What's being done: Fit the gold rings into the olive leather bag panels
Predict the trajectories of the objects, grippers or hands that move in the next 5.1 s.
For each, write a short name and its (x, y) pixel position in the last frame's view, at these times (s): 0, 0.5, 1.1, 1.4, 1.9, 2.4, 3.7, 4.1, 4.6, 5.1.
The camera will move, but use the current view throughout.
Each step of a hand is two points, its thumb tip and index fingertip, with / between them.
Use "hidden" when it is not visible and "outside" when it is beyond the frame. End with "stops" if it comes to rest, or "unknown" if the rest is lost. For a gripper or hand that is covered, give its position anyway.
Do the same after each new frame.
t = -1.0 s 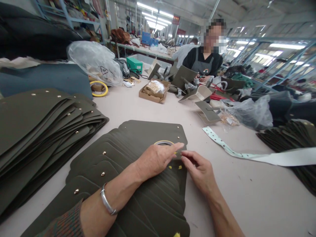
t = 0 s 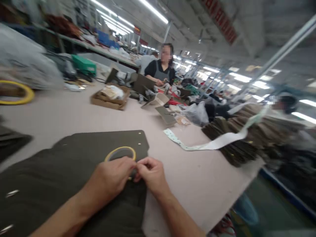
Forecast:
thin yellow tape roll: (120, 158) (115, 157) (114, 156) (115, 154) (115, 156) (115, 158) (113, 156) (110, 158) (112, 156) (109, 156)
left hand: (128, 170)/(129, 177) (126, 167)/(126, 170) (123, 167)/(126, 168) (122, 166)/(126, 168) (122, 163)/(129, 167) (127, 165)/(135, 153) (123, 166)/(124, 168) (121, 165)/(125, 169) (122, 164)/(124, 167) (124, 161)/(125, 163)
right hand: (133, 166)/(133, 168) (141, 162)/(143, 165) (140, 160)/(143, 157) (141, 163)/(141, 164) (141, 161)/(138, 166) (139, 161)/(135, 158) (136, 152)/(138, 155) (136, 151)/(134, 155) (138, 152)/(139, 155) (135, 155)/(134, 159)

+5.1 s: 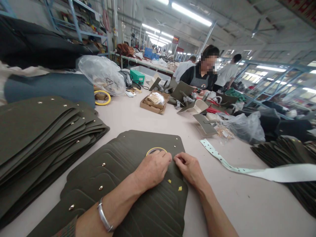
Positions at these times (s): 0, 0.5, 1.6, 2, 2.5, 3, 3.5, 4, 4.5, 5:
left hand: (169, 162)/(169, 164) (172, 164)/(178, 154) (164, 162)/(165, 165) (165, 163)/(165, 165) (165, 163)/(166, 165) (169, 161)/(173, 159) (172, 163)/(176, 150) (171, 162)/(170, 165) (167, 162)/(170, 160) (170, 165)/(172, 162)
right hand: (176, 159)/(175, 162) (178, 162)/(173, 159) (177, 158)/(176, 162) (175, 159)/(174, 162) (175, 158)/(173, 160) (177, 157)/(175, 159) (177, 163)/(173, 160) (176, 163)/(174, 166) (181, 154)/(179, 156) (180, 155)/(179, 157)

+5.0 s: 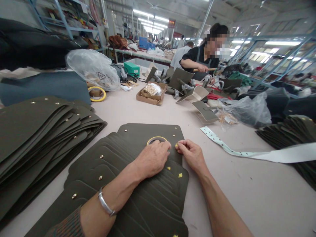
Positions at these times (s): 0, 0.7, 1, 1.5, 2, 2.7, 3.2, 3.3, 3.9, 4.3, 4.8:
left hand: (167, 154)/(169, 150) (165, 161)/(169, 157) (165, 161)/(169, 157) (166, 161)/(169, 157) (167, 150)/(171, 151) (168, 153)/(172, 149) (166, 147)/(166, 149) (164, 145)/(166, 145) (162, 151)/(167, 150) stops
right hand: (178, 143)/(177, 145) (177, 165)/(175, 167) (177, 162)/(175, 159) (176, 163)/(174, 166) (175, 159)/(176, 166) (176, 154)/(172, 156) (180, 142)/(179, 143) (180, 142)/(179, 144) (176, 149)/(176, 154) (175, 149)/(175, 147) (174, 151)/(174, 155)

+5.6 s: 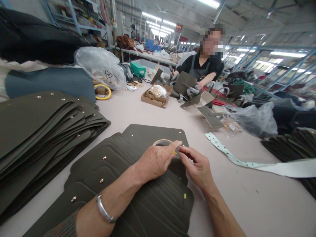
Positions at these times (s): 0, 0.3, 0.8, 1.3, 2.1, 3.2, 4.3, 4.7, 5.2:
left hand: (173, 156)/(180, 143) (174, 158)/(179, 150) (174, 156)/(173, 160) (166, 157)/(169, 160) (168, 158)/(169, 159) (174, 157)/(178, 152) (169, 154)/(170, 155) stops
right hand: (182, 155)/(178, 150) (180, 158)/(176, 159) (179, 152)/(180, 156) (180, 151)/(179, 154) (181, 152)/(179, 155) (179, 157)/(175, 157) (184, 144)/(183, 148) (185, 145)/(185, 147) (184, 145)/(182, 148)

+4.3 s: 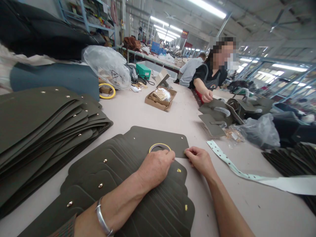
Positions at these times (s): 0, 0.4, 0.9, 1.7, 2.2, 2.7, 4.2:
left hand: (172, 161)/(172, 162) (172, 161)/(173, 163) (173, 161)/(173, 163) (176, 162)/(181, 149) (175, 160)/(174, 164) (175, 161)/(175, 163) (176, 156)/(176, 158)
right hand: (186, 151)/(185, 154) (188, 151)/(187, 153) (187, 151)/(184, 154) (182, 162)/(177, 160) (179, 160)/(178, 162) (189, 151)/(188, 156) unknown

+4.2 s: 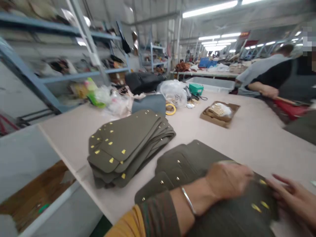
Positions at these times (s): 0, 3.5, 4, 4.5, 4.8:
thin yellow tape roll: (228, 166) (68, 144) (68, 144) (68, 144) hidden
stack of olive leather panels: (210, 194) outside outside outside (221, 184)

